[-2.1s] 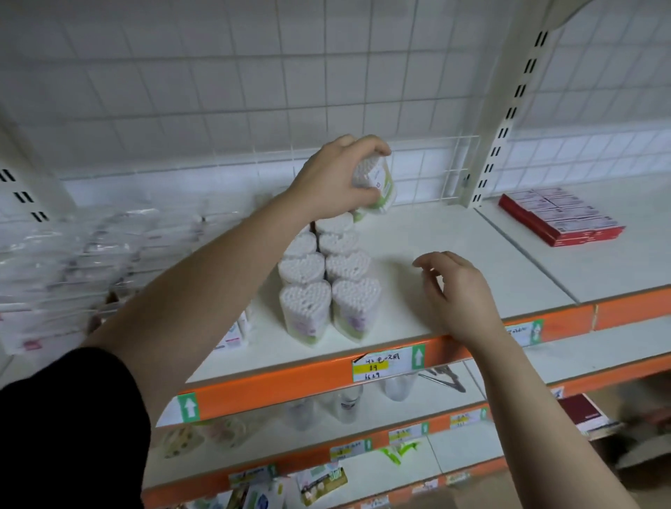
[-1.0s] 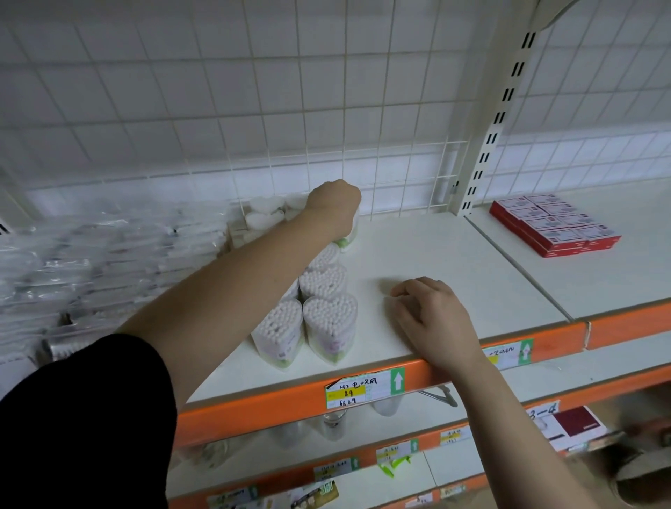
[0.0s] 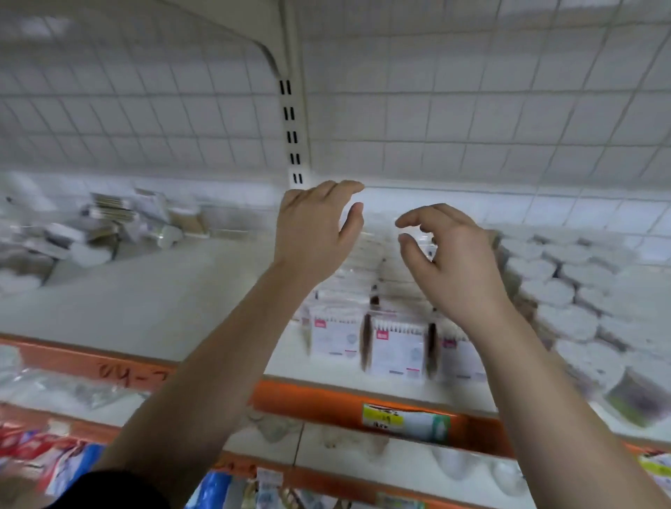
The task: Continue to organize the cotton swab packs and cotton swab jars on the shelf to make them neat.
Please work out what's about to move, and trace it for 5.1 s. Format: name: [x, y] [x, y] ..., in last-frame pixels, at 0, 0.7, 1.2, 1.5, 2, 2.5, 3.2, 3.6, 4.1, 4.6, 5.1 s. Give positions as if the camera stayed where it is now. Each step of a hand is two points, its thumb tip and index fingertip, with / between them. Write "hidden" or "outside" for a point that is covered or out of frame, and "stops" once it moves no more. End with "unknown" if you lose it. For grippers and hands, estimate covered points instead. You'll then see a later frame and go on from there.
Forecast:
heart-shaped cotton swab jar: [163, 234] [163, 234] [163, 234] [163, 234] [147, 235] [170, 247] [160, 237] [161, 244] [163, 214] [229, 220] [242, 230]
flat cotton swab pack with pink logo: [189, 220] [189, 220] [189, 220] [187, 221] [199, 223] [203, 234] [200, 232] [194, 230] [200, 221] [278, 234] [273, 285]
flat cotton swab pack with pink logo: [151, 205] [151, 205] [151, 205] [151, 205] [153, 210] [164, 235] stops
left hand: [345, 204]/[347, 189] [134, 232]/[143, 225] [133, 236]/[141, 228] [154, 246]/[161, 221] [160, 247]/[160, 220] [142, 234]/[155, 224] [158, 246]/[139, 215] [152, 242]/[142, 223] [147, 211]/[133, 191] [223, 222]/[209, 194] [239, 231]/[222, 203]
right hand: [395, 234]/[386, 222] [191, 232]/[187, 225] [187, 222]/[183, 208] [186, 224]/[183, 212] [192, 218]/[190, 210] [198, 227]/[197, 220] [197, 226]/[195, 213] [193, 219]/[192, 212] [197, 210]/[195, 211] [279, 238]/[274, 185] [260, 276]/[286, 262]

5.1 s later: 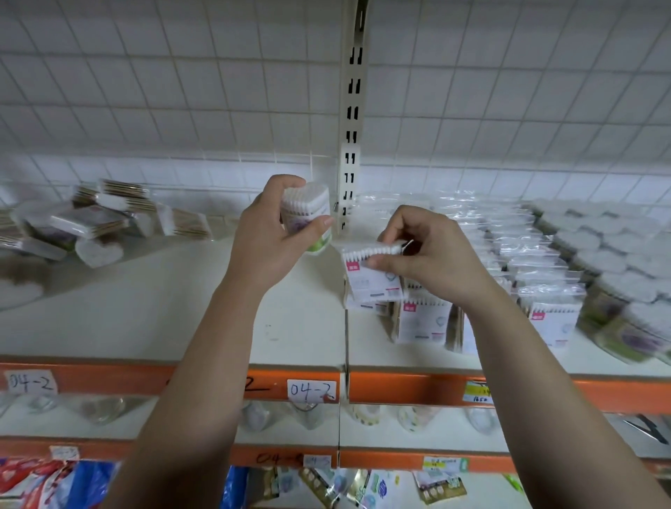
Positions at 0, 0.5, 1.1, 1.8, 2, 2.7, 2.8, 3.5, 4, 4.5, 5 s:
heart-shaped cotton swab jar: [307, 216] [305, 215] [312, 211] [493, 188] [578, 197] outside outside outside outside hidden hidden
flat cotton swab pack with pink logo: [372, 273] [370, 270] [366, 297] stops
left hand: [329, 218]/[304, 187] [324, 216]/[301, 187] [332, 213]/[307, 180] [498, 184]/[469, 156] [581, 205]/[551, 170] outside outside [669, 266]/[659, 227] outside/[656, 192] [466, 216]/[444, 201] [208, 244]/[203, 233]
right hand: [366, 265]/[391, 249] [368, 261]/[388, 245] [367, 291]/[381, 276] [523, 246]/[517, 246] [603, 249]/[595, 245] outside outside outside outside [524, 222]/[513, 212] [264, 221]/[254, 214]

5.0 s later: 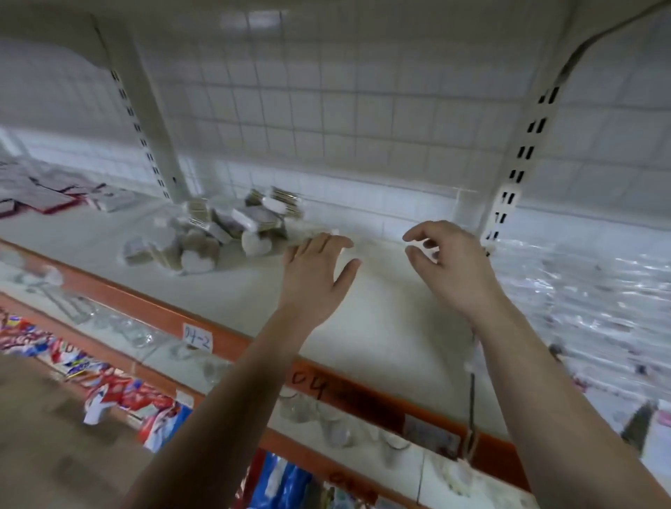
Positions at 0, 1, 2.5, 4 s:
flat cotton swab pack with pink logo: [319, 238] [310, 244] [358, 229] [506, 376]
flat cotton swab pack with pink logo: [256, 218] [255, 213] [286, 198] [449, 267]
left hand: [354, 258]/[347, 246] [254, 214]/[250, 202] [278, 209]/[270, 174] [441, 271]/[439, 240]
right hand: [411, 248]/[402, 238] [309, 255]/[311, 246] [357, 229]/[363, 214] [510, 376]/[526, 355]

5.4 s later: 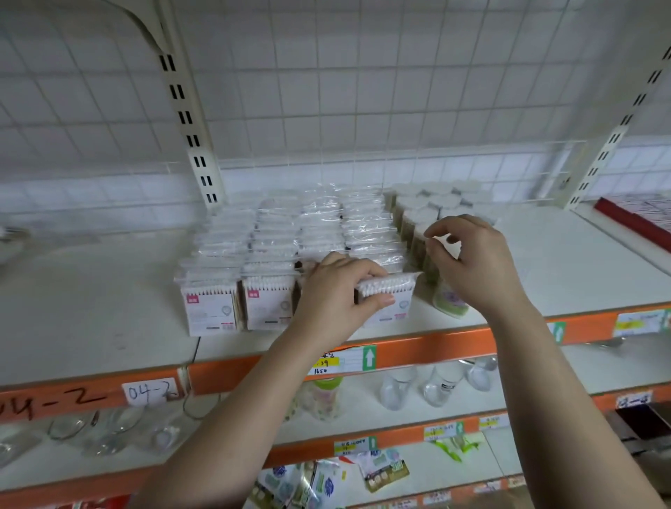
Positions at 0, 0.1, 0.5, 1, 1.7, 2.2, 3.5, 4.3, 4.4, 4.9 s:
flat cotton swab pack with pink logo: outside outside outside outside outside outside outside [49, 213] [57, 217] [75, 245]
flat cotton swab pack with pink logo: outside outside outside outside outside outside outside [24, 254] [30, 254] [17, 225]
left hand: [396, 297]/[387, 275] [396, 305]/[386, 280] [390, 299]/[376, 261] [219, 241]/[216, 230] outside outside outside [16, 255]/[27, 240] [14, 260]/[32, 239] outside/[8, 208]
right hand: [434, 242]/[427, 238] [433, 241]/[425, 237] [415, 237]/[408, 233] [278, 214]/[271, 207] [0, 244]/outside outside outside [40, 201]/[48, 200] [46, 206]/[54, 208] [54, 226]/[69, 235]

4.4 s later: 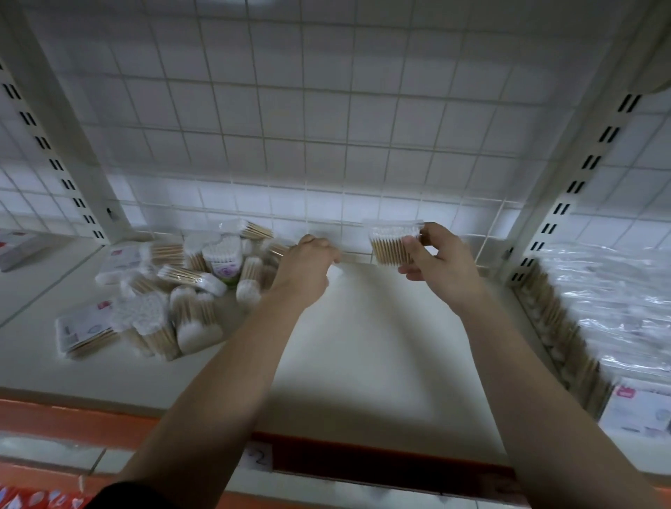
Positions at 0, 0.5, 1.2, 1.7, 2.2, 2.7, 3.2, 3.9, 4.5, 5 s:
flat cotton swab pack with pink logo: [393, 244] [418, 279] [491, 277] [541, 257] [497, 264] [496, 269] [494, 263] [499, 268] [528, 276] hidden
flat cotton swab pack with pink logo: [333, 271] [350, 245] [399, 262] [427, 273] [432, 289] [435, 286] [437, 287] [459, 284] [499, 256] [492, 273]
left hand: [324, 275]/[338, 255] [341, 249]/[347, 227] [425, 257]/[389, 245] [432, 276]/[436, 258] [442, 271]/[431, 253] [444, 274]/[438, 257] [447, 276]/[441, 259] [458, 278]/[447, 252] [499, 260]/[480, 248] [485, 285]/[479, 271]
right hand: [409, 235]/[406, 236] [424, 260]/[429, 271] [514, 255]/[503, 236] [552, 262]/[528, 231] [506, 257]/[486, 240] [500, 260]/[495, 251] [503, 254]/[494, 248] [505, 249]/[496, 245] [593, 281]/[588, 278] [625, 291]/[619, 287]

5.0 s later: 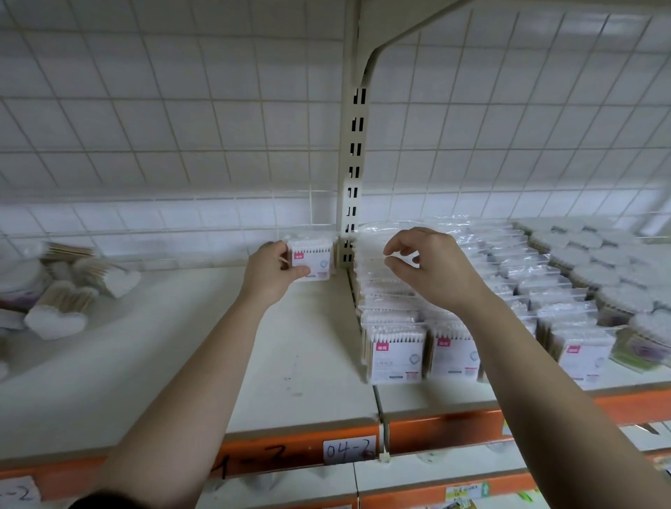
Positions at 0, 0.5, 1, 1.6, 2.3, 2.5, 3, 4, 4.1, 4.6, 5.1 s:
heart-shaped cotton swab jar: [61, 310] [61, 310] [61, 310] [57, 309] [53, 309] [63, 315] [72, 302] [112, 321] stops
left hand: [307, 271]/[301, 259] [319, 272]/[298, 242] [267, 254]/[256, 242] [63, 308]/[56, 299] outside outside outside outside outside outside outside
right hand: [389, 259]/[386, 256] [382, 255]/[377, 253] [321, 244]/[317, 240] [138, 288]/[133, 285] [29, 334]/[31, 288] [43, 332]/[33, 308] [31, 328]/[46, 295] [70, 332]/[83, 294] [72, 333]/[86, 294] stops

